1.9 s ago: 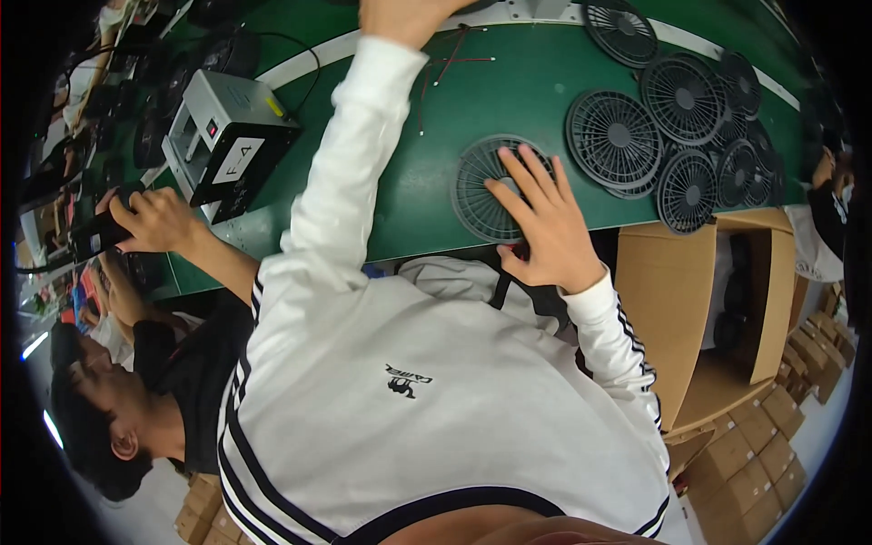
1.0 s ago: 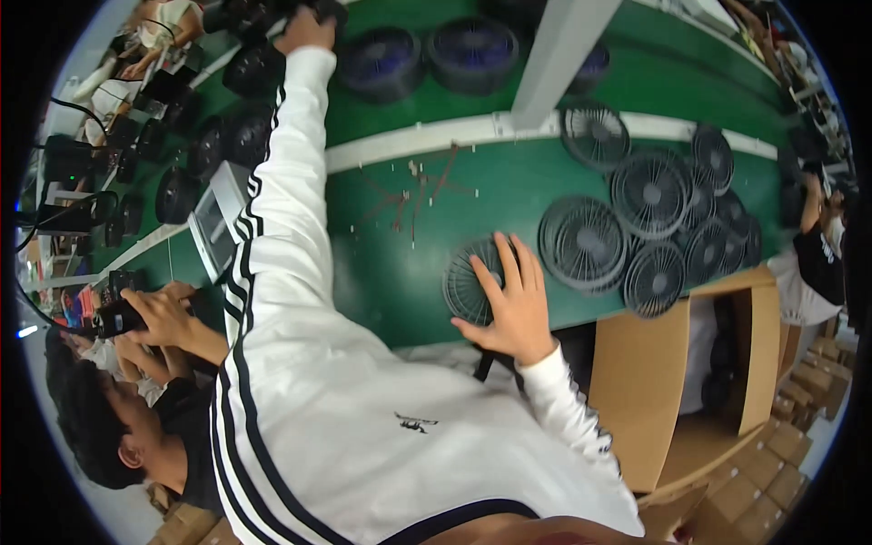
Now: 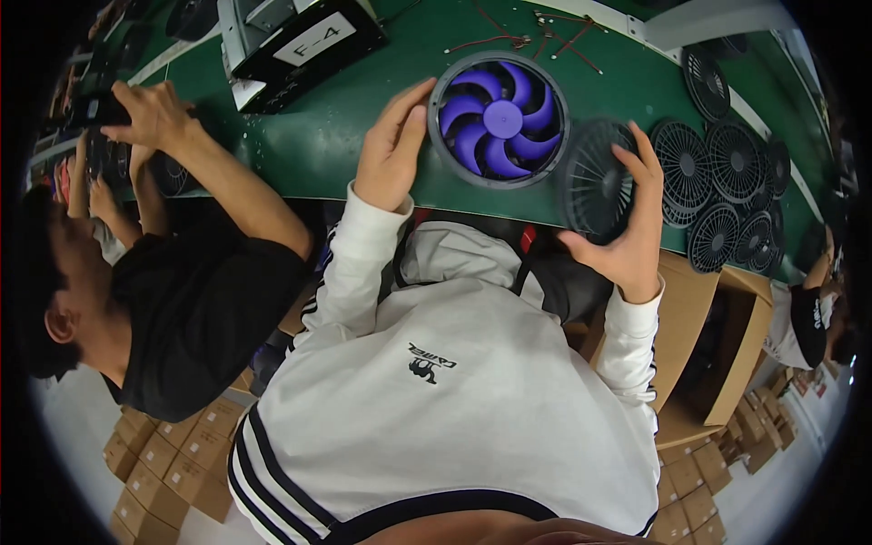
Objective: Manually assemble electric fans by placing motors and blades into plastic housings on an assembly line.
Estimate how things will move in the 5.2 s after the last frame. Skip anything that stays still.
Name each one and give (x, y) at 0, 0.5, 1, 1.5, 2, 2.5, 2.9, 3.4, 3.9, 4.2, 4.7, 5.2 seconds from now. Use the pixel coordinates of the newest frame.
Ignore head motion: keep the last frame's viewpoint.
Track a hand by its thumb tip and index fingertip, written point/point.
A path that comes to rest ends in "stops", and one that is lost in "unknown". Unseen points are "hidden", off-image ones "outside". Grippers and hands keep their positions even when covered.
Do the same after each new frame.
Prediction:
fan housing with purple blades: (500, 119) (522, 140) (535, 149) (557, 165) (566, 142) outside hidden hidden hidden hidden hidden hidden
fan housing with purple blades: hidden hidden hidden hidden hidden outside outside outside (488, 131) (499, 124) (518, 147) (515, 156)
round black fan grille: (599, 180) (637, 170) (569, 176) (566, 171) (571, 137) outside hidden hidden hidden hidden hidden hidden
round black fan grille: (681, 163) (681, 163) (681, 163) (681, 163) (681, 163) (599, 147) (594, 150) (597, 172) (603, 193) (595, 201) (611, 168) (526, 152)
left hand: (424, 117)/(428, 89) (471, 205)/(505, 180) (511, 205)/(497, 103) (536, 207)/(518, 105) (559, 176)/(550, 76) outside outside outside (421, 70)/(450, 73) (478, 166)/(431, 62) (505, 218)/(466, 87) (512, 217)/(487, 87)
right hand: (563, 226)/(618, 144) (592, 194)/(655, 133) (510, 189)/(597, 136) (513, 171)/(602, 129) (648, 151)/(705, 139) (558, 182)/(604, 136) (549, 186)/(594, 140) (567, 212)/(600, 154) (589, 245)/(608, 199) (566, 252)/(577, 201) (568, 215)/(622, 109) (538, 223)/(492, 152)

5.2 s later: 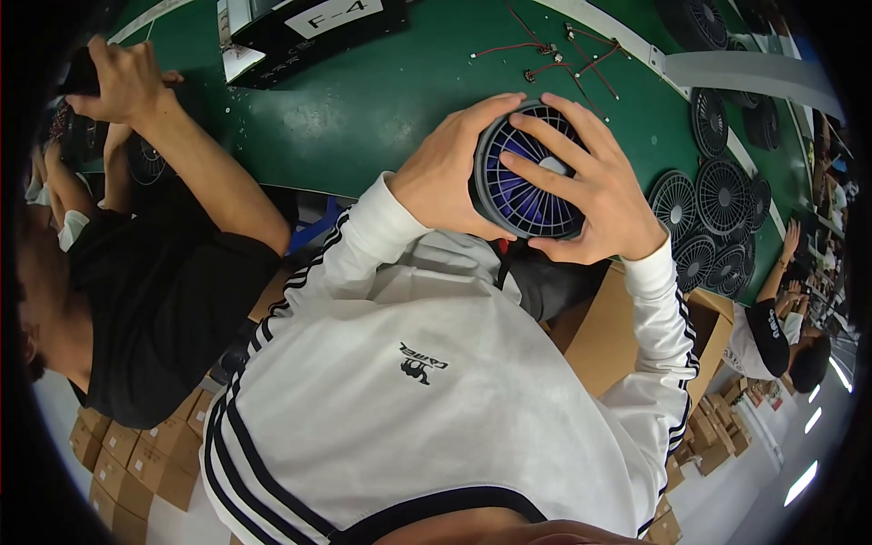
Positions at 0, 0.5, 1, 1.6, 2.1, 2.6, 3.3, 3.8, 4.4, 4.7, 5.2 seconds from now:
fan housing with purple blades: hidden hidden hidden outside (520, 138) (540, 145) (570, 135) (512, 133) (508, 138) (529, 131) outside
round black fan grille: (672, 207) (672, 207) (647, 200) (637, 207) (620, 212) (615, 219) (664, 198) (580, 174) (518, 136) (538, 127) outside
round black fan grille: (692, 266) (692, 266) (692, 266) (692, 266) (692, 266) (692, 266) (692, 266) (692, 266) (692, 266) (692, 266) (669, 242)
left hand: (512, 228)/(515, 95) (508, 221)/(526, 124) outside outside (448, 88)/(472, 80) (511, 206)/(489, 72) (530, 191)/(518, 82) (509, 189)/(458, 59) (509, 202)/(482, 79) (517, 208)/(510, 97) outside
right hand: (541, 239)/(508, 164) (519, 220)/(536, 137) (615, 199)/(660, 187) (608, 227)/(646, 197) (597, 234)/(627, 203) (579, 256)/(610, 209) (621, 223)/(677, 163) (543, 242)/(576, 134) (490, 194)/(498, 104) (505, 163)/(554, 91) (631, 223)/(666, 209)

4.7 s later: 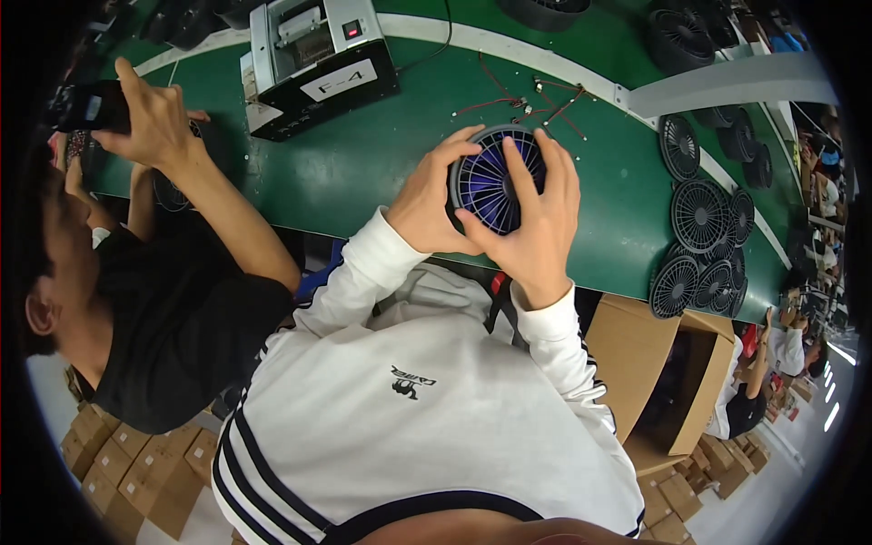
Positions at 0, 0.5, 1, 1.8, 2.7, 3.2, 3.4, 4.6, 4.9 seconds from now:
fan housing with purple blades: (496, 181) (640, 6) hidden hidden hidden hidden hidden hidden hidden
fan housing with purple blades: hidden hidden hidden (514, 202) (550, 134) hidden hidden hidden hidden
fan housing with purple blades: hidden hidden hidden hidden hidden hidden hidden (516, 205) (486, 199)
round black fan grille: (503, 177) outside hidden hidden hidden hidden hidden hidden hidden
round black fan grille: (673, 286) (649, 269) (602, 238) (607, 230) (561, 126) hidden hidden hidden hidden
round black fan grille: hidden (679, 272) (679, 272) (679, 272) (679, 272) (624, 238) (617, 240) (595, 243) (596, 239)
left hand: (494, 251)/(477, 154) (652, 12)/outside (549, 12)/outside (502, 271)/(451, 147) (537, 188)/(517, 101) outside outside (467, 211)/(463, 161) (451, 132)/(417, 80)
right hand: (477, 211)/(515, 144) (610, 256)/(643, 237) (573, 259)/(609, 223) (556, 251)/(612, 191) (678, 221)/(712, 226) (602, 252)/(639, 235) (602, 270)/(634, 247) (559, 262)/(614, 213) (562, 269)/(614, 214)

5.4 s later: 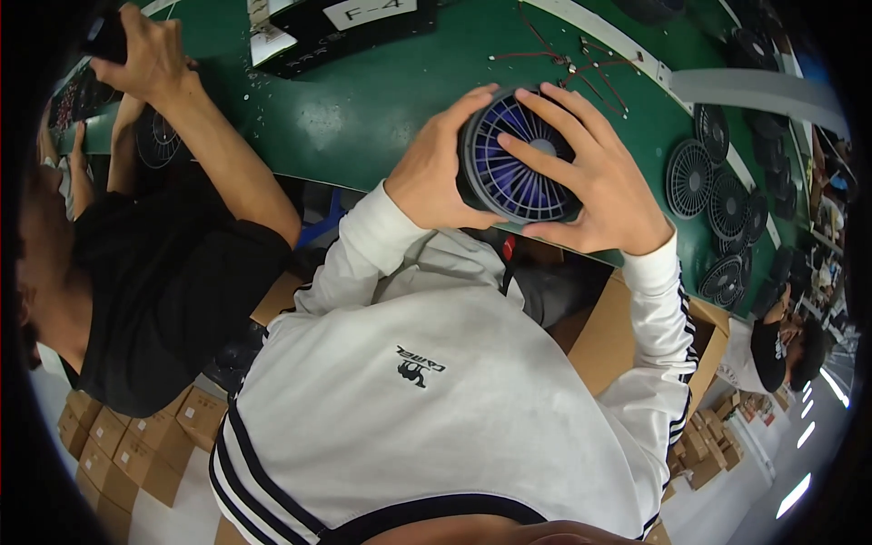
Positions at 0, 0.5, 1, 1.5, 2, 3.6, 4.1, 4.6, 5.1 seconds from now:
fan housing with purple blades: (518, 158) (525, 161) (539, 168) outside outside hidden hidden hidden hidden
fan housing with purple blades: hidden hidden hidden hidden hidden (559, 136) (534, 143) (530, 129) outside
round black fan grille: (529, 155) (536, 159) (547, 166) outside outside hidden hidden hidden hidden
round black fan grille: (688, 178) (688, 178) (688, 178) (650, 188) (648, 188) (612, 143) (549, 141) (541, 125) outside
left hand: (505, 206)/(481, 86) (516, 223)/(496, 101) (514, 224)/(532, 127) outside outside (521, 129)/(532, 67) (527, 211)/(481, 62) (528, 194)/(509, 80) (641, 26)/outside
right hand: (532, 229)/(506, 142) (538, 225)/(512, 150) (555, 207)/(590, 121) (620, 209)/(666, 207) (626, 204)/(674, 199) (573, 201)/(626, 96) (526, 202)/(541, 98) (493, 157)/(555, 87) (696, 222)/(724, 239)

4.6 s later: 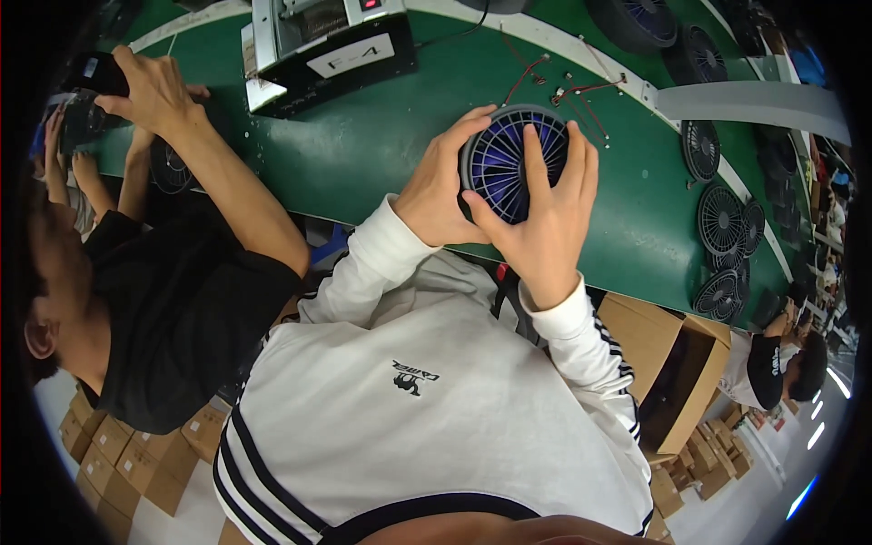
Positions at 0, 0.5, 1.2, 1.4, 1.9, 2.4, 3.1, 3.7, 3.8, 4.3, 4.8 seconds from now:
fan housing with purple blades: (514, 165) (609, 6) (662, 41) (662, 41) hidden hidden hidden hidden hidden hidden hidden
fan housing with purple blades: hidden outside outside outside (525, 177) (535, 175) (537, 187) (544, 180) (560, 178) outside hidden
fan housing with purple blades: hidden hidden hidden hidden hidden hidden hidden hidden hidden outside (571, 45)
round black fan grille: (522, 162) outside (674, 37) (674, 37) hidden hidden hidden hidden hidden hidden hidden
round black fan grille: (719, 221) (719, 221) (628, 202) (625, 205) (628, 206) (606, 248) (546, 185) (552, 176) (567, 172) outside hidden
round black fan grille: (715, 296) (700, 299) (679, 306) (679, 306) (679, 306) (679, 306) (679, 306) (679, 306) (679, 306) (638, 258) (623, 249)
left hand: (510, 228)/(486, 123) (617, 55)/outside (520, 4)/outside (539, 13)/outside (494, 154)/(496, 116) (521, 247)/(495, 112) (530, 246)/(513, 130) (537, 237)/(532, 142) (548, 221)/(552, 129) outside (532, 0)/(545, 4)
right hand: (474, 196)/(530, 127) (687, 243)/(716, 257) (600, 224)/(646, 200) (594, 218)/(640, 199) (609, 223)/(652, 199) (574, 264)/(632, 224) (506, 225)/(558, 144) (538, 200)/(603, 164) (635, 238)/(681, 227) (605, 261)/(634, 239) (592, 267)/(637, 238)

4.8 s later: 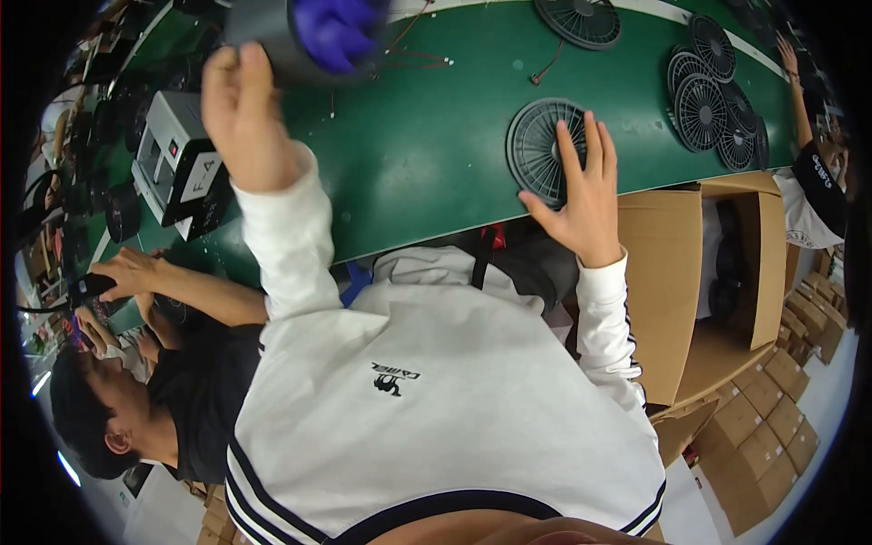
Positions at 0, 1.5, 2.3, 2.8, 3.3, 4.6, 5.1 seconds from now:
fan housing with purple blades: (313, 34) (405, 156) (408, 64) outside hidden hidden hidden
fan housing with purple blades: hidden hidden hidden hidden (349, 56) (405, 153) (411, 145)
round black fan grille: (550, 150) (409, 152) (405, 53) outside hidden hidden hidden
round black fan grille: (699, 112) (699, 112) (703, 106) (611, 129) (545, 151) (415, 144) (417, 136)
left hand: (243, 50)/(266, 33) (434, 211)/(345, 113) (433, 124)/(352, 42) outside (280, 95)/(293, 74) (441, 205)/(345, 133) (443, 193)/(362, 123)
right hand: (531, 188)/(558, 128) (441, 221)/(383, 143) (683, 91)/(722, 88) (586, 147)/(632, 128) (539, 202)/(554, 140) (380, 203)/(391, 115) (441, 148)/(481, 66)

